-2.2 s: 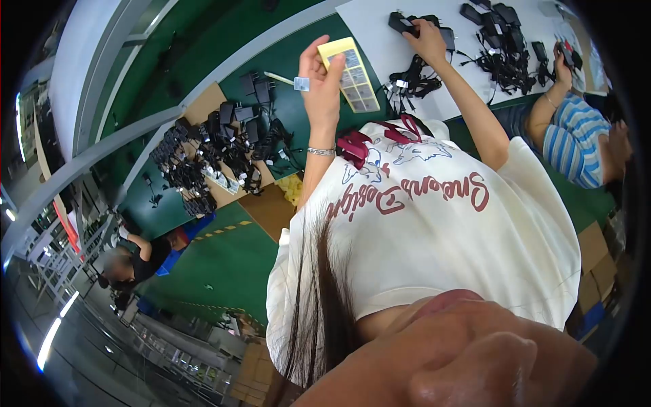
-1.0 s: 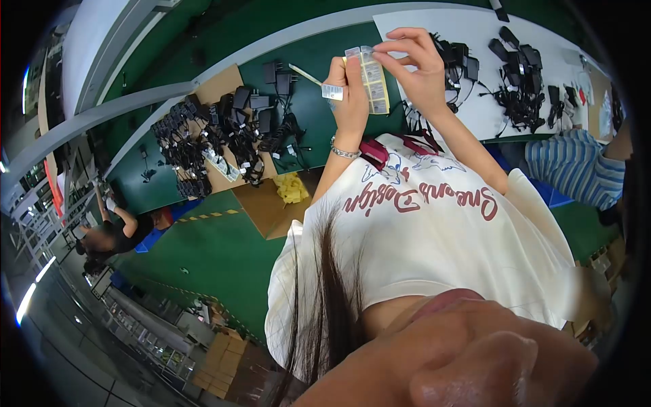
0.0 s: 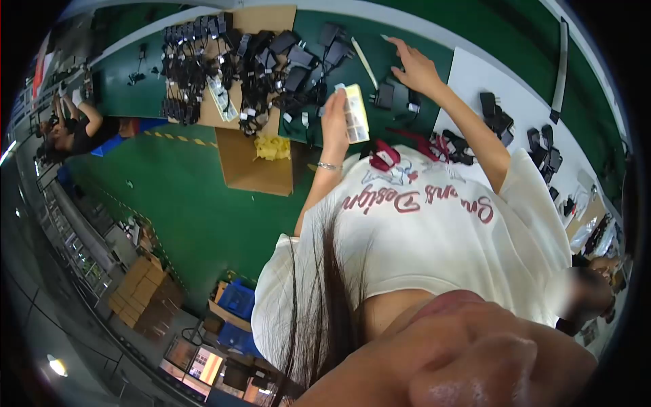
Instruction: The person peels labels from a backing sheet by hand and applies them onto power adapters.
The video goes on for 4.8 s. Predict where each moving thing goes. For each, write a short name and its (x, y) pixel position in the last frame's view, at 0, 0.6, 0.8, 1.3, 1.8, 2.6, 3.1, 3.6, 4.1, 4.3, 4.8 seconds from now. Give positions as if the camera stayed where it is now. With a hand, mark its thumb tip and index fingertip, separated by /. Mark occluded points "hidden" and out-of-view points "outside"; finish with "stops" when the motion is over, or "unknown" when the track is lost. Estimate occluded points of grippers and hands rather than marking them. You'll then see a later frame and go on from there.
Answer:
yellow label backing sheet: (354, 114) (337, 131) (320, 139) (326, 81) (345, 155) (391, 166) (391, 163) (393, 163) (392, 165) (392, 165) (393, 159)
black power adapter: hidden hidden hidden (292, 15) (360, 129) (423, 140) (423, 138) (425, 138) (422, 140) (421, 139) (426, 137)
small printed label: (386, 38) hidden hidden hidden (395, 117) (429, 156) (430, 154) (431, 154) (427, 153) (427, 153) (432, 152)
left hand: (337, 91)/(347, 92) (315, 113)/(326, 111) (297, 123)/(305, 118) (277, 68)/(289, 39) (301, 124)/(342, 106) (377, 114)/(413, 115) stops
right hand: (392, 68)/(391, 40) outside outside (310, 28)/outside (403, 118)/(396, 93) (438, 150)/(431, 148) (437, 147)/(432, 146) stops

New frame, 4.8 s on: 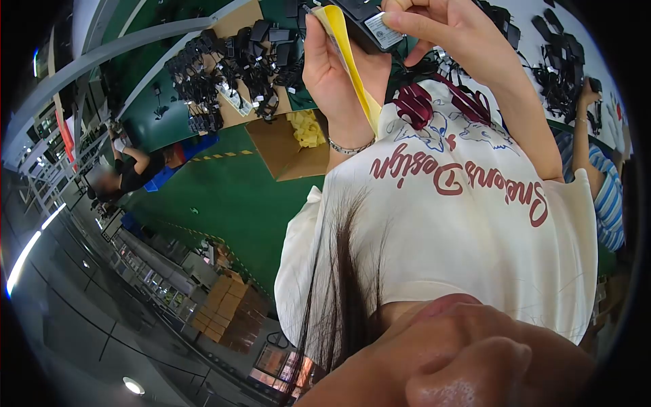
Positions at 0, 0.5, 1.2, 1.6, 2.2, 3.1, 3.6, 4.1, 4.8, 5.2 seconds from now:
yellow label backing sheet: (347, 63) (347, 63) (348, 65) (344, 65) (338, 77) (407, 53) (383, 46) (382, 69) (380, 85) (379, 58)
black power adapter: (373, 21) (371, 21) (365, 20) (360, 21) (366, 31) (490, 25) hidden hidden hidden hidden
black power adapter: (345, 35) (345, 35) (345, 35) (345, 35) (345, 35) (345, 35) (345, 35) (345, 35) (350, 37) (368, 53)
small printed label: (384, 31) (383, 32) (379, 32) (374, 31) (374, 42) hidden hidden hidden hidden hidden
small printed label: hidden hidden hidden hidden hidden hidden hidden (365, 45) (364, 23) (363, 14)
left hand: (302, 23)/(335, 4) (303, 25)/(337, 6) (306, 21)/(341, 3) (307, 23)/(343, 5) (311, 19)/(348, 3) (387, 21)/(401, 23) (360, 30)/(366, 32) (374, 52)/(371, 60) (364, 68)/(370, 73) (357, 55)/(367, 50)
right hand: (381, 15)/(385, 25) (378, 14)/(385, 24) (377, 14)/(387, 23) (370, 20)/(380, 25) (392, 7)/(385, 3) (485, 28)/(496, 27) (303, 259)/(282, 245) (377, 43)/(373, 34) (352, 29)/(334, 10) (375, 36)/(367, 18)

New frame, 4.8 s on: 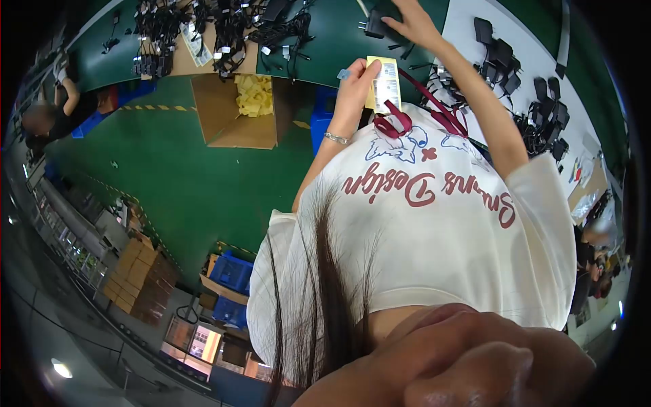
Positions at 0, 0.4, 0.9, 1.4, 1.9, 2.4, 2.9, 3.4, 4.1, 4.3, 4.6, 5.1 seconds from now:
yellow label backing sheet: (384, 84) (387, 54) (392, 56) (415, 58) (416, 58) (425, 58) (419, 59) (417, 60) (430, 62) (450, 62) (484, 74) (479, 73)
black power adapter: (378, 23) (379, 45) (416, 43) (453, 54) (460, 44) (466, 41) (460, 41) (456, 40) (476, 53) (486, 61) (499, 75) (520, 68)
small printed label: (394, 15) (392, 5) (432, 32) (481, 40) (492, 80) (476, 64) (481, 68) (470, 63) (464, 65) (478, 69) hidden hidden
left hand: (376, 60)/(378, 67) (366, 42)/(377, 41) (355, 17)/(396, 11) (384, 13)/(441, 22) outside outside outside outside outside/(455, 21) (443, 12)/(469, 32) (483, 51)/(486, 53) (484, 69)/(486, 39)
right hand: (383, 15)/outside (392, 31)/(393, 10) (438, 38)/(440, 21) (489, 46)/(489, 46) (516, 117)/(509, 109) (485, 59)/(483, 61) (490, 65)/(486, 61) (476, 62)/(480, 66) (490, 79)/(512, 46) (482, 103)/(487, 86) (483, 75)/(491, 71) (510, 76)/(523, 62)

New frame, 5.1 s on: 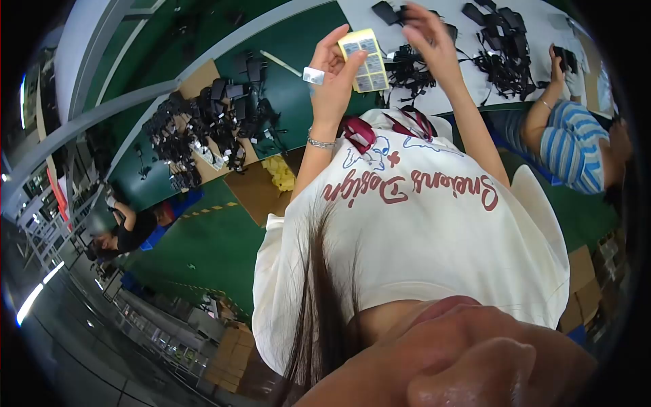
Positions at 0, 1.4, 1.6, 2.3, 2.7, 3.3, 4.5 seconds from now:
yellow label backing sheet: (365, 61) (273, 94) (274, 118) (228, 78) (231, 137) (261, 120) (249, 118)
black power adapter: hidden hidden hidden (189, 53) (223, 89) (253, 84) (251, 75)
small printed label: hidden hidden outside (214, 12) (214, 43) (256, 52) (265, 80)
left hand: (364, 54)/(346, 29) (242, 84)/(255, 89) (244, 112)/(258, 116) (194, 88)/(198, 70) (193, 142)/(210, 102) (218, 103)/(248, 104) (205, 108)/(231, 84)
right hand: (405, 33)/(408, 8) outside outside (215, 61)/(158, 11) (252, 92)/(232, 40) (266, 39)/(262, 37) (264, 66)/(270, 70)

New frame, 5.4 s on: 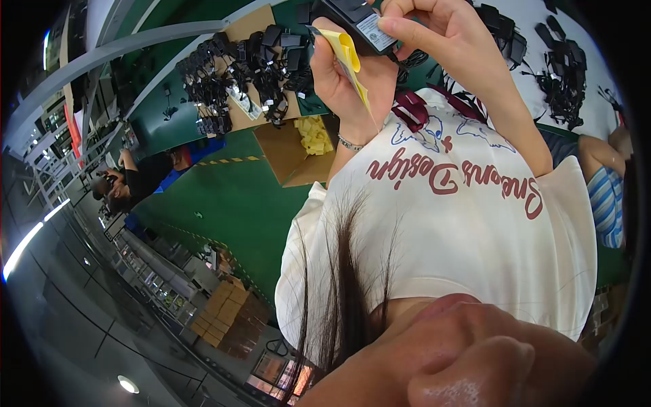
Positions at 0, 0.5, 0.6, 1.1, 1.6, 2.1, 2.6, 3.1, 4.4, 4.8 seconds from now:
yellow label backing sheet: (348, 66) (352, 72) (356, 74) (345, 76) (431, 42) (452, 48) (427, 50) (414, 48) (344, 89) (300, 69)
black power adapter: (362, 23) (360, 24) (360, 26) (359, 25) (443, 27) (507, 37) hidden hidden hidden hidden
black power adapter: hidden hidden hidden hidden hidden hidden (317, 28) (317, 28) (322, 21) (216, 87)
small printed label: (376, 33) (376, 35) (376, 35) (370, 37) (446, 31) hidden hidden hidden hidden hidden
small printed label: hidden hidden hidden hidden hidden (438, 19) (416, 19) (401, 16) hidden hidden
left hand: (299, 40)/(340, 40) (302, 45)/(333, 8) (302, 51)/(332, 3) (304, 43)/(340, 17) (407, 8)/(430, 14) (445, 28)/(446, 30) (424, 29)/(417, 41) (407, 28)/(400, 40) (333, 85)/(340, 86) (277, 73)/(274, 45)
right hand: (378, 19)/(381, 23) (378, 26)/(382, 25) (379, 28)/(383, 27) (401, 11)/outside (435, 46)/(441, 23) (507, 37)/(518, 40) (427, 22)/(425, 14) (413, 19)/(410, 15) (295, 18)/outside (248, 62)/(165, 17)

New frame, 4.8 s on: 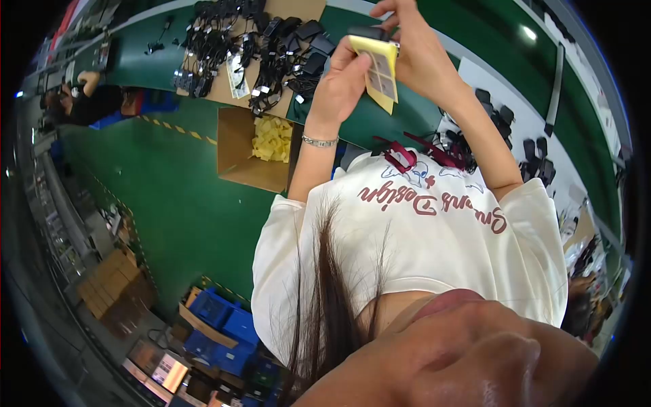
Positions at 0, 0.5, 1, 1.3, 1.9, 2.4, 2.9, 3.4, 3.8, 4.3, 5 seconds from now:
yellow label backing sheet: (379, 71) (391, 61) (398, 73) (406, 76) (393, 74) (403, 78) (394, 77) (386, 83) (396, 88) (436, 107) (427, 106)
black power adapter: (370, 36) (422, 63) (433, 77) (439, 80) (428, 77) (434, 81) (421, 81) (415, 81) (437, 91) (448, 117) hidden
small printed label: hidden (426, 71) (431, 86) (437, 89) (443, 90) (428, 90) (427, 94) (421, 94) (425, 97) hidden hidden
left hand: (360, 61)/(374, 41) (374, 47)/(402, 41) (382, 57)/(397, 65) (392, 61)/(410, 66) (379, 60)/(394, 62) (389, 65)/(403, 67) (367, 82)/(380, 83) (367, 71)/(386, 53) (407, 72)/(416, 72) (432, 89)/(439, 93) (430, 93)/(427, 82)
right hand: (352, 36)/outside (439, 79)/(431, 75) (438, 84)/(437, 85) (447, 91)/(444, 89) (458, 109)/(455, 103) (435, 86)/(437, 90) (432, 90)/(435, 94) (425, 89)/(433, 92) (454, 93)/(451, 78) (433, 112)/(442, 105) (452, 116)/(456, 96)

